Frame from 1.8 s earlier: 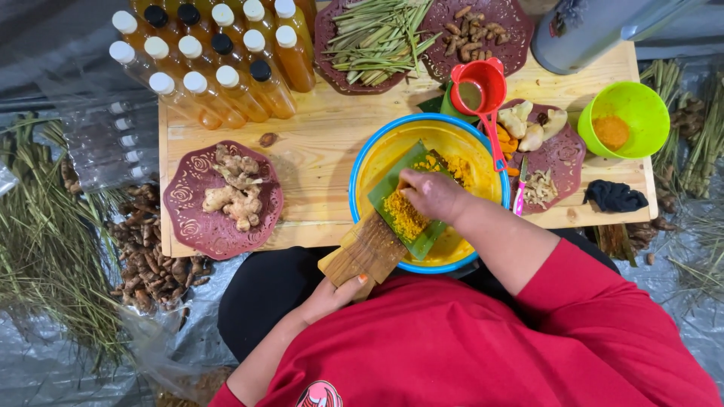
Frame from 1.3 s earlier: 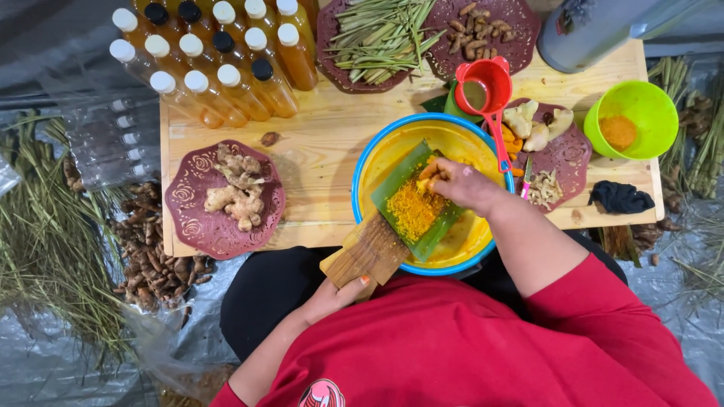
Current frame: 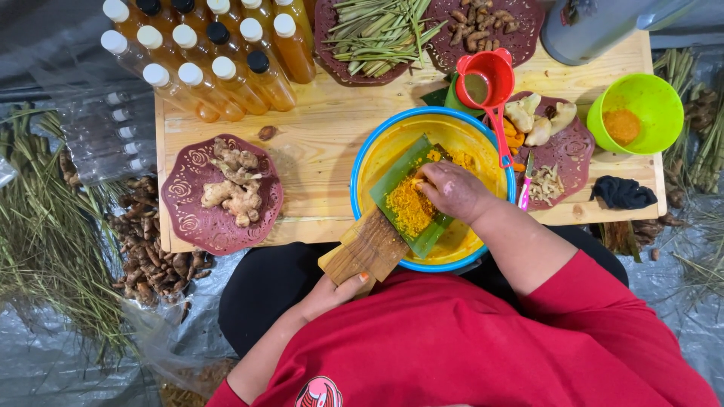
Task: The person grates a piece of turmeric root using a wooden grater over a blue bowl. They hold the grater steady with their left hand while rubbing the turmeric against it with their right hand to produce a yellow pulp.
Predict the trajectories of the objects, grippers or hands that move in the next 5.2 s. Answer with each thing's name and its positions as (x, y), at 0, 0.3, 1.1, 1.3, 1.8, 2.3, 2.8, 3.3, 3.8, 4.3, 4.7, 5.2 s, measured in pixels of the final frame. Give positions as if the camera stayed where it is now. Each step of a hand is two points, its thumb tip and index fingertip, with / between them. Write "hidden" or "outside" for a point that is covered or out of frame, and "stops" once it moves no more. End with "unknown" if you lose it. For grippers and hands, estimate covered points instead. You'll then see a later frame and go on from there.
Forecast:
piece of turmeric root: (420, 181) (415, 180) (410, 184) (408, 187) (408, 186) (405, 191) (406, 190) (411, 178) (408, 180) (413, 183) (410, 187) (414, 179)
right hand: (422, 184)/(420, 178) (415, 187)/(414, 184) (413, 187)/(408, 180) (414, 189)/(406, 183) (409, 193)/(405, 183) (403, 194)/(396, 185) (401, 196)/(402, 191) (410, 184)/(411, 182) (414, 181)/(402, 176) (416, 187)/(407, 181) (413, 191)/(409, 184) (416, 185)/(416, 181)

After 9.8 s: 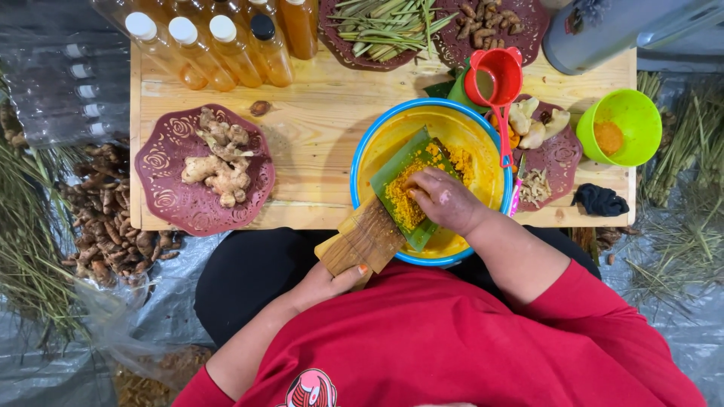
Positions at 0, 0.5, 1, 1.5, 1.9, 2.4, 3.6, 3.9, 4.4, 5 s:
piece of turmeric root: (411, 189) (409, 189) (424, 181) (419, 188) (425, 176) (414, 188) (414, 180) (409, 177) (421, 163) (425, 171)
right hand: (412, 190)/(406, 183) (407, 195)/(405, 186) (419, 186)/(419, 179) (419, 195)/(415, 187) (427, 182)/(424, 178) (416, 190)/(413, 187) (415, 183)/(413, 182) (412, 184)/(409, 186) (424, 163)/(420, 161) (423, 177)/(424, 166)

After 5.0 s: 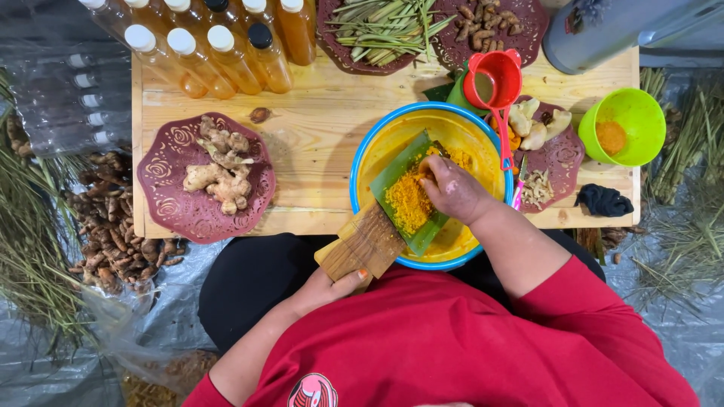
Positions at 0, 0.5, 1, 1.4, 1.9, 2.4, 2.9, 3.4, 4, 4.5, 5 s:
piece of turmeric root: (424, 175) (425, 176) (424, 178) (411, 180) (409, 181) (408, 178) (402, 181) (420, 167) (422, 171) (420, 175) (425, 177)
right hand: (423, 181)/(424, 170) (426, 180)/(423, 176) (425, 186)/(424, 176) (414, 184)/(406, 173) (412, 185)/(407, 177) (411, 185)/(410, 186) (405, 184)/(404, 185) (421, 169)/(420, 171) (422, 179)/(423, 175) (421, 180)/(419, 181) (428, 183)/(427, 174)

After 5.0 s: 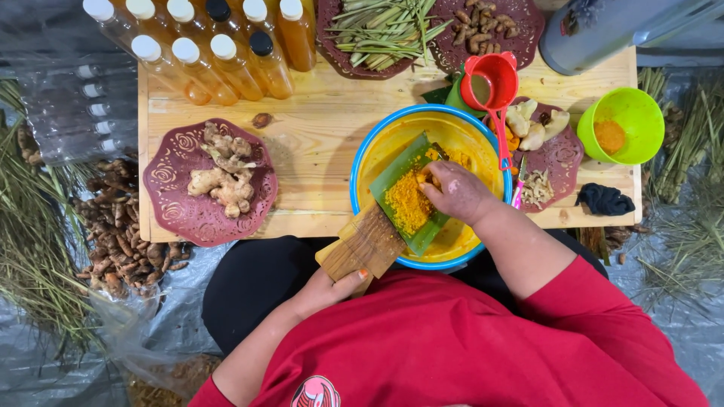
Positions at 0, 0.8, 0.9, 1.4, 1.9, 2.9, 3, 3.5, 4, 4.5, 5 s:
piece of turmeric root: (423, 177) (423, 179) (423, 177) (420, 179) (416, 185) (423, 190) (432, 184) (424, 203) (436, 191) (435, 186) (457, 162)
right hand: (426, 183)/(425, 175) (424, 187)/(420, 179) (422, 188)/(419, 178) (418, 185)/(420, 182) (415, 192)/(415, 184) (425, 193)/(421, 190) (431, 189)/(431, 181) (427, 209)/(420, 204) (437, 200)/(433, 192) (434, 192)/(429, 187) (467, 173)/(461, 161)

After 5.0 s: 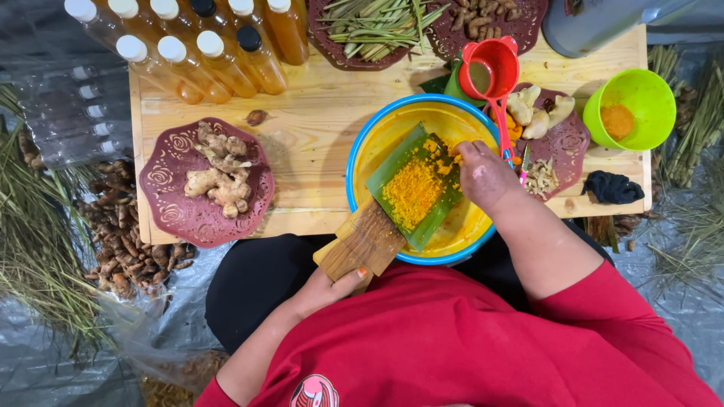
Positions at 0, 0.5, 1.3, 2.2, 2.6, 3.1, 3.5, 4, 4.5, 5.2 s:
piece of turmeric root: (456, 155) (443, 170) (419, 180) (415, 182) (421, 167) (411, 172) (415, 175) (415, 180) (408, 185) (410, 165)
right hand: (467, 166)/(460, 154) (441, 177)/(444, 165) (416, 190)/(414, 177) (409, 187)/(411, 184) (419, 170)/(420, 168) (415, 176)/(412, 169) (416, 182)/(413, 175) (415, 185)/(413, 179) (411, 191)/(407, 185) (413, 170)/(413, 170)

